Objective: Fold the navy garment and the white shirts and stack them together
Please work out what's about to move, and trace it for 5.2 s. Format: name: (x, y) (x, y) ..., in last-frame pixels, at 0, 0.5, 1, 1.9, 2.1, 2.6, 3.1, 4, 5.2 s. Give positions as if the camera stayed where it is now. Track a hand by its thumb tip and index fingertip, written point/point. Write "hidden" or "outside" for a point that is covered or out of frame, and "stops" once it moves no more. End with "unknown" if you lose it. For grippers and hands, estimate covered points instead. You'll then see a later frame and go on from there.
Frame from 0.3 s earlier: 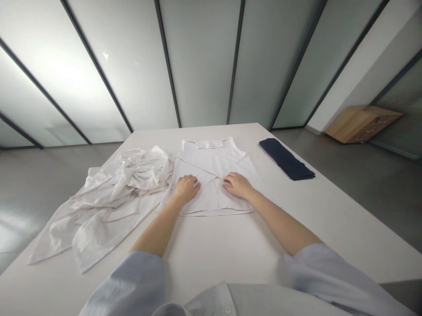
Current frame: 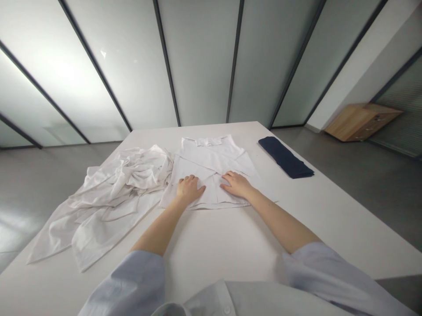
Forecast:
white shirt: (212, 171) (213, 168) (213, 166) (214, 163) (214, 159) (211, 158) (215, 174) (214, 159) (214, 173)
left hand: (204, 186)/(198, 181) (215, 208)/(214, 187) (212, 189)/(210, 192) (185, 187)/(193, 183) (187, 176)/(194, 169) (187, 172)/(190, 169) (182, 188)/(188, 185) (203, 168)/(199, 159) (194, 178)/(188, 169)
right hand: (222, 185)/(221, 178) (221, 184)/(218, 182) (215, 198)/(216, 192) (247, 184)/(239, 181) (245, 172)/(238, 167) (233, 166)/(228, 163) (252, 183)/(247, 181) (229, 163)/(228, 158) (239, 175)/(237, 169)

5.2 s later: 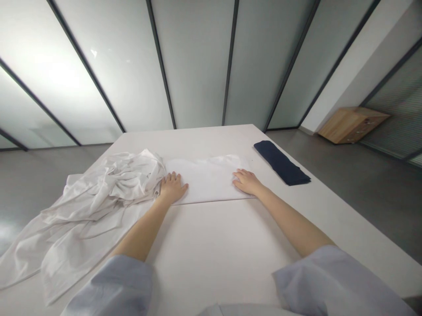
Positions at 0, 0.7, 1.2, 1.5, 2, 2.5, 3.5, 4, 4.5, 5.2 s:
white shirt: (208, 179) (207, 179) (211, 179) (212, 178) (203, 164) (206, 174) (206, 177) (207, 178) (206, 179) (206, 185)
left hand: (187, 184)/(181, 175) (199, 171)/(193, 164) (183, 170)/(179, 167) (198, 187)/(196, 177) (202, 175)/(190, 167) (216, 199)/(208, 184) (188, 174)/(182, 168) (190, 178)/(186, 169) (187, 169)/(179, 162) (189, 176)/(189, 168)
right hand: (234, 181)/(232, 174) (213, 170)/(216, 163) (236, 165)/(240, 161) (236, 165)/(239, 161) (209, 179)/(205, 178) (221, 174)/(219, 173) (226, 170)/(227, 170) (225, 173)/(225, 166) (227, 168)/(227, 160) (226, 175)/(221, 165)

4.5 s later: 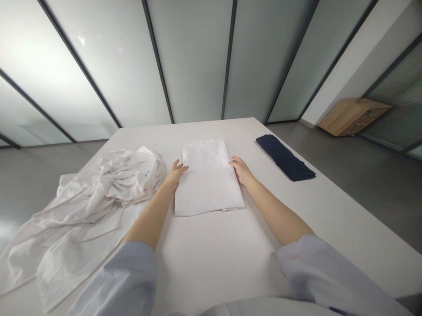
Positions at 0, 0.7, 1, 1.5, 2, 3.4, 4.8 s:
white shirt: (207, 176) (207, 182) (207, 182) (206, 179) (204, 149) (204, 165) (206, 167)
left hand: (187, 166)/(179, 158) (190, 173)/(189, 165) (189, 175)/(188, 165) (186, 172)/(186, 169) (180, 135)/(180, 131) (185, 180)/(188, 175) (184, 180)/(188, 175)
right hand: (228, 164)/(228, 156) (228, 171)/(223, 161) (228, 173)/(223, 161) (230, 169)/(225, 165) (230, 132)/(228, 131) (228, 176)/(224, 172) (229, 176)/(226, 172)

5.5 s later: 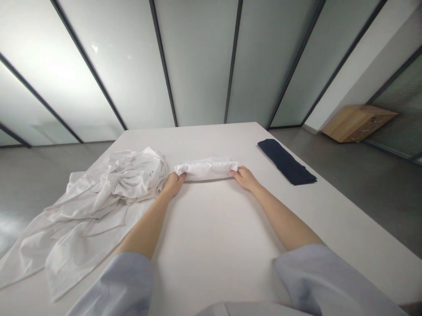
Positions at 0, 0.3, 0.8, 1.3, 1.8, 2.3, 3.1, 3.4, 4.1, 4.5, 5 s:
white shirt: (207, 169) (207, 171) (207, 175) (211, 175) (206, 176) (210, 176) (211, 182) (211, 183) (266, 162) (285, 147) (284, 153)
left hand: (185, 174)/(186, 174) (184, 172)/(185, 175) (183, 176)/(182, 180) (206, 171)/(204, 165) (197, 173)/(191, 169) (177, 168)/(176, 165) (177, 169)/(177, 166) (177, 169)/(177, 166) (177, 169)/(177, 167) (177, 170)/(174, 167) (181, 173)/(178, 168)
right hand: (230, 172)/(230, 176) (231, 169)/(234, 176) (232, 173)/(232, 175) (220, 167)/(217, 160) (216, 170)/(216, 167) (225, 173)/(230, 171) (211, 178)/(215, 174) (210, 178)/(215, 174) (265, 152)/(273, 153) (285, 141)/(295, 141) (281, 154)/(291, 150)

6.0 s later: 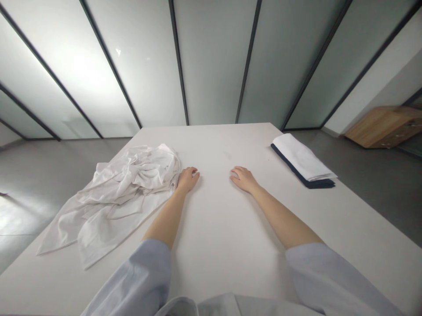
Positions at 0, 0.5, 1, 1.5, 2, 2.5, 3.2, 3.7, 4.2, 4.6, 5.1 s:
white shirt: (149, 169) (149, 169) (149, 169) (149, 169) (149, 169) (149, 169) (148, 171) (188, 169) (225, 167) (224, 173) (226, 171)
left hand: (198, 174)/(198, 171) (198, 174)/(198, 171) (198, 174)/(197, 171) (198, 174)/(198, 171) (198, 174)/(198, 171) (197, 174)/(197, 170) (170, 177)/(162, 163) unknown

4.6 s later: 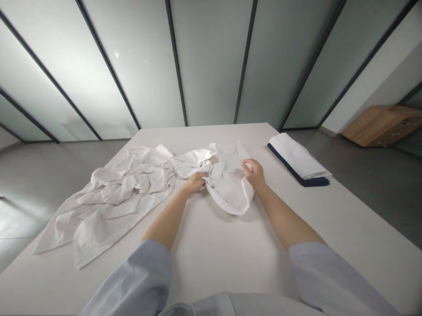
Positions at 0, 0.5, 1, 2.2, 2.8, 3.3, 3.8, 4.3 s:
white shirt: (221, 173) (223, 171) (221, 170) (226, 165) (224, 164) (227, 168) (224, 173) (225, 172)
left hand: (203, 182)/(210, 183) (196, 175)/(199, 175) (204, 176)/(200, 173) (201, 171)/(199, 168) (188, 168)/(195, 170) (200, 175)/(200, 186) (200, 183)/(198, 183) (207, 185)/(195, 172)
right hand: (244, 166)/(241, 164) (261, 165)/(257, 169) (232, 178)/(232, 171) (217, 176)/(221, 166) (225, 170)/(225, 171) (238, 196)/(245, 201) (244, 179)/(244, 178) (238, 185)/(246, 173)

